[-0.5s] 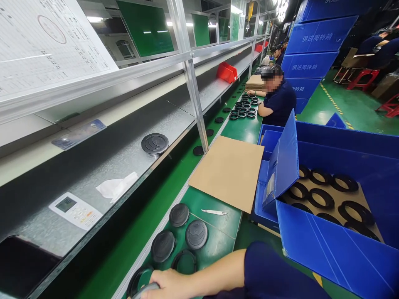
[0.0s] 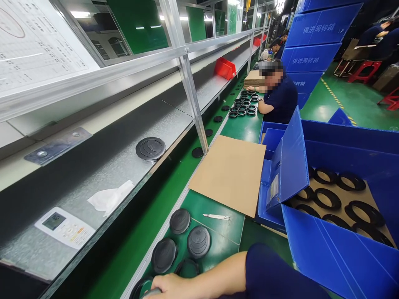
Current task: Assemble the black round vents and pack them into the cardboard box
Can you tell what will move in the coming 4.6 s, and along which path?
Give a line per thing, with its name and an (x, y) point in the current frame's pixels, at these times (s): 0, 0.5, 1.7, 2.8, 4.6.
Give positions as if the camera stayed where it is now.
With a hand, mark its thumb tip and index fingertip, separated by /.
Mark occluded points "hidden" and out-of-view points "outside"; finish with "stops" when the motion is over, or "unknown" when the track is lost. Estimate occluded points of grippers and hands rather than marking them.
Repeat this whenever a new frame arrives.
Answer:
black round vent: (164, 254) (164, 254) (164, 254) (164, 254) outside
black round vent: outside (151, 294) outside outside hidden

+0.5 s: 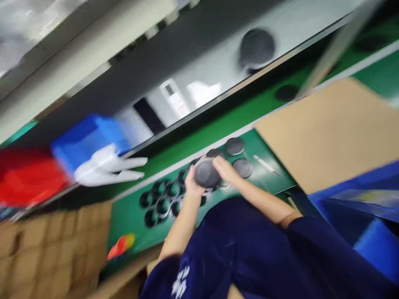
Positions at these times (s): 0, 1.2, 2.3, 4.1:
black round vent: (215, 154) (215, 154) (215, 154) (175, 256)
black round vent: (206, 173) (195, 210) (209, 204) outside
left hand: (200, 157)/(211, 152) (185, 193)/(202, 190) (196, 197)/(211, 194) outside
right hand: (211, 158)/(209, 169) (202, 201)/(199, 199) (211, 213)/(206, 188) (178, 276)/(159, 262)

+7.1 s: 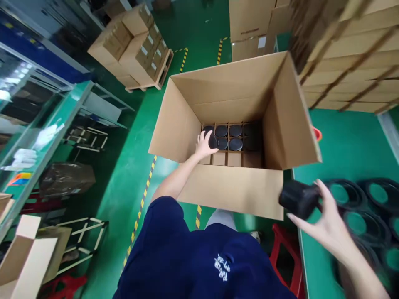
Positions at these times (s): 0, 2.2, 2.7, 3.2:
left hand: (217, 151)/(212, 132) outside unknown

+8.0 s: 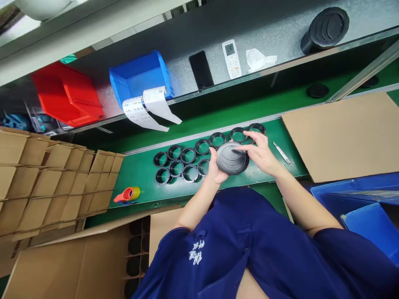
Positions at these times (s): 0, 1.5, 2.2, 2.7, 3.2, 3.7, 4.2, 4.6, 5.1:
black round vent: (232, 158) (224, 154) (258, 149) stops
black round vent: hidden hidden (312, 91) (312, 91) (308, 88) (223, 136) (222, 152) (223, 153) (234, 152)
left hand: (212, 147)/(232, 142) (211, 148)/(226, 146) (212, 166)/(219, 166) (209, 169)/(210, 169) (218, 155)/(210, 158) (216, 126)/(220, 122) (208, 143)/(218, 137) (209, 143)/(221, 139) (226, 139)/(236, 140)
right hand: (251, 149)/(239, 147) (228, 167)/(222, 154) (250, 156)/(256, 141) (269, 119)/(269, 114) (303, 79)/(299, 85) (235, 131)/(235, 140) (230, 142)/(221, 146) (235, 140)/(223, 142) (229, 157)/(224, 141)

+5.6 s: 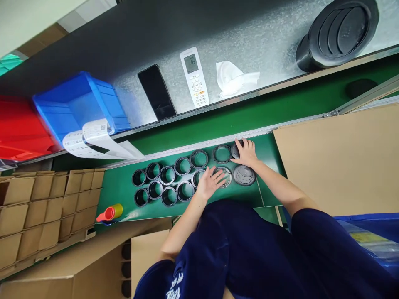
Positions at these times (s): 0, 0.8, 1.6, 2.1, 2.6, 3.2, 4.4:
black round vent: (244, 174) (256, 172) outside (136, 277) (143, 263) (137, 270) (120, 292)
black round vent: (240, 149) hidden hidden (142, 252) (154, 234) (155, 234) (118, 279)
left hand: (208, 167)/(215, 166) (259, 181)/(265, 169) outside (157, 264)/(147, 254) (164, 247)/(158, 241) (164, 248)/(159, 242) (169, 280)/(165, 278)

